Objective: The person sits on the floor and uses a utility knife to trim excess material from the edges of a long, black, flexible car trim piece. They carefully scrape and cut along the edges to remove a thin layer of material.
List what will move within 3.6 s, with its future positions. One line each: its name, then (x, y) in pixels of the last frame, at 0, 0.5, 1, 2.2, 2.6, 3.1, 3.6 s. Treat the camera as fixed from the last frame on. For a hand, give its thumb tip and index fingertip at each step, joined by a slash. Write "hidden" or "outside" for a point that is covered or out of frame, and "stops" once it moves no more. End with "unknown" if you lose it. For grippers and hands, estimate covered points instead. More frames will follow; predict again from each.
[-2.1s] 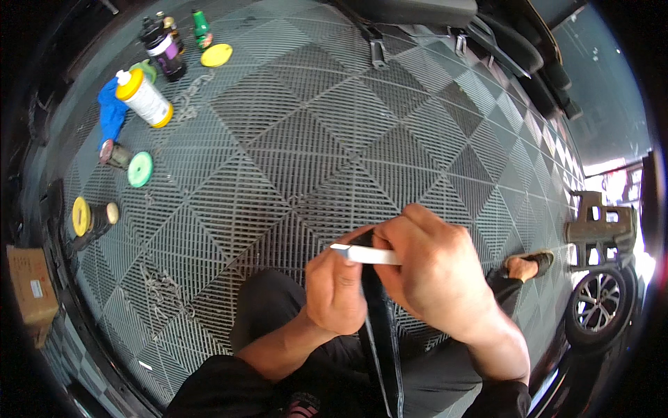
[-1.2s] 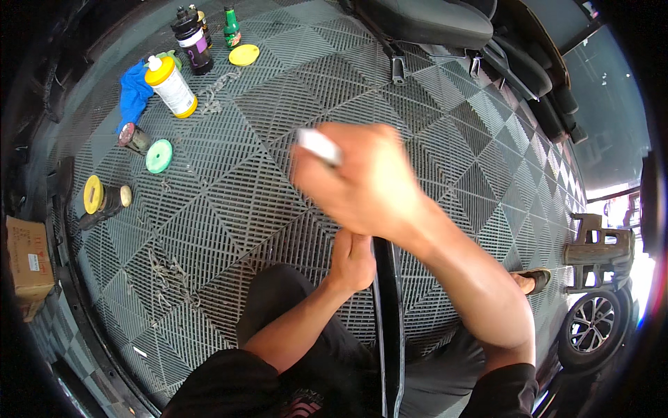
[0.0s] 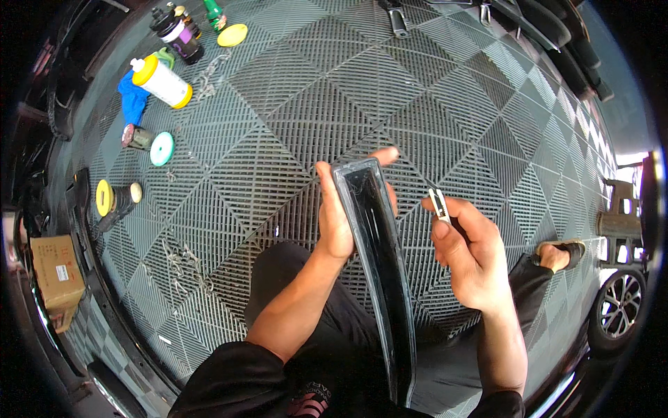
white utility knife: (441, 211) (381, 192) (365, 191) (359, 195) (358, 197) (360, 201) (366, 210)
left hand: (315, 162)/(390, 155) (332, 167)/(370, 176) (339, 173)/(369, 179) (356, 181)/(373, 181) (352, 183)/(369, 180) (352, 183)/(373, 188) (347, 182)/(374, 185)
right hand: (433, 227)/(429, 201) (396, 212)/(386, 173) (385, 211)/(369, 175) (387, 215)/(354, 176) (383, 218)/(354, 178) (382, 221)/(356, 182) (387, 225)/(360, 190)

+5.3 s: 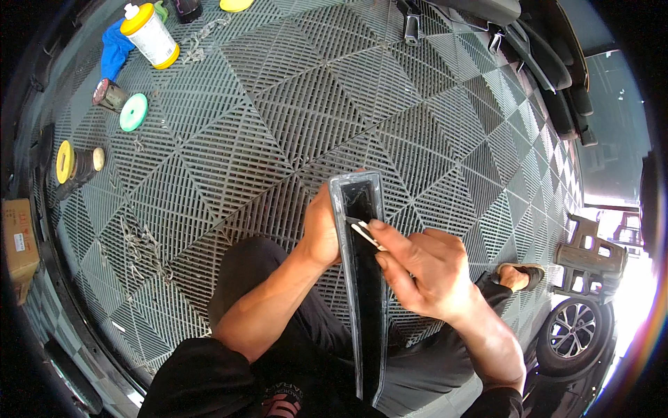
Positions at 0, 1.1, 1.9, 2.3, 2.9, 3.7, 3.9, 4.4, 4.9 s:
white utility knife: (374, 240) (379, 218) (370, 220) (370, 224) (371, 231) (370, 230) (371, 234) (374, 235) (380, 231)
left hand: (347, 184)/(363, 196) (338, 177)/(365, 183) (349, 178)/(364, 195) (355, 180)/(357, 202) (352, 178)/(358, 205) (346, 176)/(360, 199) (346, 176)/(362, 199) (353, 179)/(368, 196) (348, 176)/(367, 195)
right hand: (387, 257)/(381, 222) (396, 243)/(389, 208) (389, 249)/(377, 206) (390, 255)/(379, 210) (389, 257)/(379, 220) (385, 259)/(379, 215) (385, 261)/(379, 218) (388, 263)/(381, 222) (392, 251)/(393, 246)

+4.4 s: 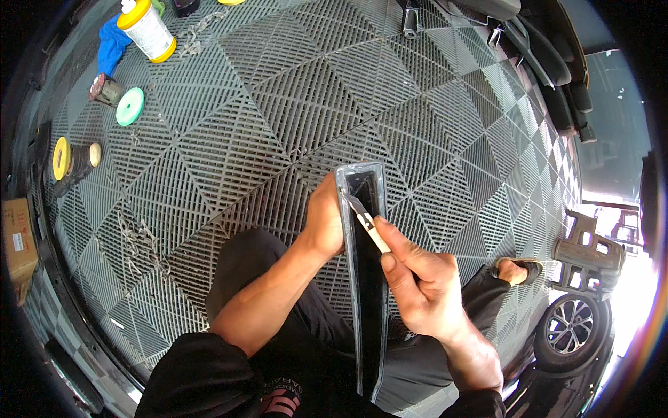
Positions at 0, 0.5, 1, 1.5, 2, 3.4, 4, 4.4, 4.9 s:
white utility knife: (373, 232) (379, 228) (386, 229) (377, 229) (376, 221) (369, 233) stops
left hand: (352, 176)/(366, 193) (346, 172)/(365, 191) (344, 168)/(361, 198) (339, 173)/(369, 183) (345, 175)/(369, 182) (346, 173)/(369, 194) (345, 170)/(370, 187) (340, 170)/(374, 184) (339, 170)/(371, 186)
right hand: (387, 261)/(379, 219) (391, 249)/(392, 244) (391, 249)/(393, 263) (386, 248)/(380, 210) (385, 239)/(377, 202) (378, 251)/(371, 211) (377, 250)/(371, 211) (378, 248)/(374, 210) (378, 250)/(375, 216)

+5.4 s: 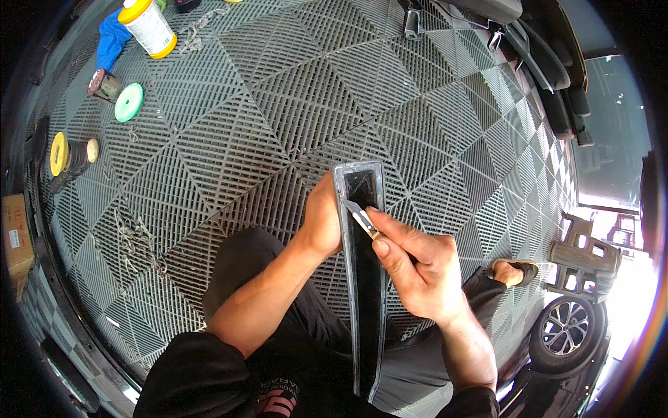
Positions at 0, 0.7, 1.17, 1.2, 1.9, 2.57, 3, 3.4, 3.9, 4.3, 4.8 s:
white utility knife: (372, 230) (373, 232) (375, 228) (375, 227) (367, 215) (365, 228) (364, 236) (364, 244) (381, 238) (371, 233) (367, 227)
left hand: (346, 171)/(366, 191) (344, 171)/(367, 190) (339, 170)/(370, 186) (339, 171)/(370, 185) (339, 169)/(370, 188) (345, 175)/(367, 187) (347, 176)/(367, 188) (345, 177)/(367, 191) (335, 168)/(368, 178) (343, 170)/(375, 182) (343, 172)/(374, 174)
right hand: (376, 247)/(373, 215) (380, 251)/(373, 215) (381, 247)/(378, 211) (381, 244)/(378, 208) (369, 236)/(372, 199) (367, 251)/(370, 206) (370, 256)/(370, 216) (366, 264)/(369, 225) (382, 259)/(385, 219) (375, 250)/(373, 211) (375, 244)/(372, 204)

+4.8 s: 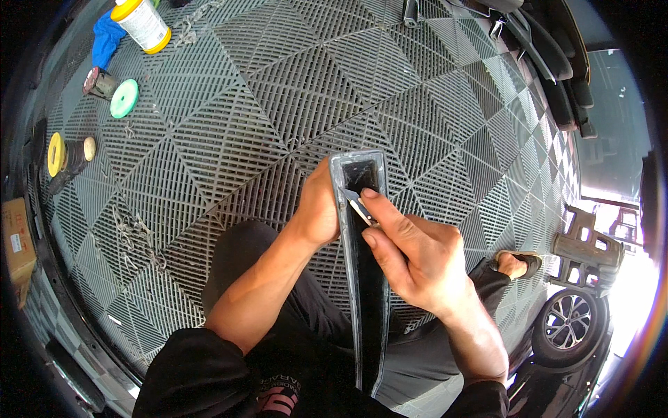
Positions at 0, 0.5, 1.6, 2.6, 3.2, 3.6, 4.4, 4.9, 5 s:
white utility knife: (366, 217) (364, 220) (365, 235) (366, 239) (366, 263) (368, 282) (368, 288) (368, 301) (368, 305)
left hand: (341, 161)/(374, 163) (346, 166)/(371, 169) (350, 167)/(369, 168) (347, 162)/(373, 168) (343, 160)/(372, 168) (342, 157)/(370, 170) (342, 155)/(368, 167) (345, 154)/(366, 171) (343, 154)/(363, 171)
right hand: (376, 236)/(372, 193) (374, 240)/(364, 195) (373, 256)/(365, 211) (374, 257)/(366, 215) (376, 279)/(368, 239) (376, 296)/(367, 260) (370, 302)/(367, 266) (373, 312)/(367, 281) (375, 315)/(369, 284)

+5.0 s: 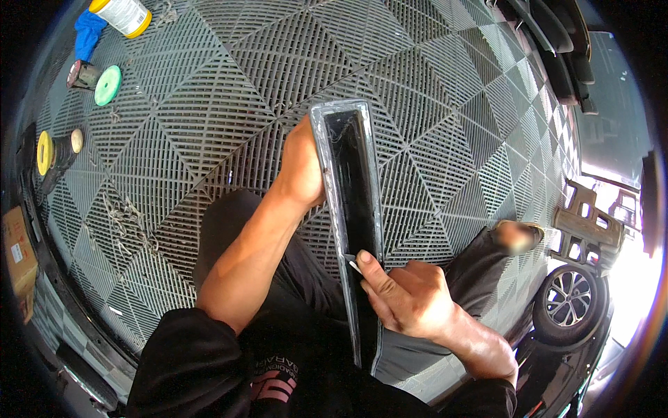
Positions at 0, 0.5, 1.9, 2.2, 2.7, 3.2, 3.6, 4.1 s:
white utility knife: (364, 275) (379, 293) (358, 209) (360, 215) (364, 241) (366, 262) (367, 278) (383, 290)
left hand: (330, 110)/(353, 129) (331, 108)/(347, 134) (332, 120)/(363, 126) (331, 115)/(363, 123) (332, 114)/(365, 122) (333, 113)/(365, 124) (334, 112)/(366, 127) (335, 108)/(347, 138)
right hand: (373, 286)/(364, 251) (386, 303)/(382, 271) (373, 230)/(360, 184) (372, 236)/(362, 190) (374, 259)/(364, 216) (371, 277)/(363, 238) (375, 290)/(364, 254) (388, 303)/(388, 276)

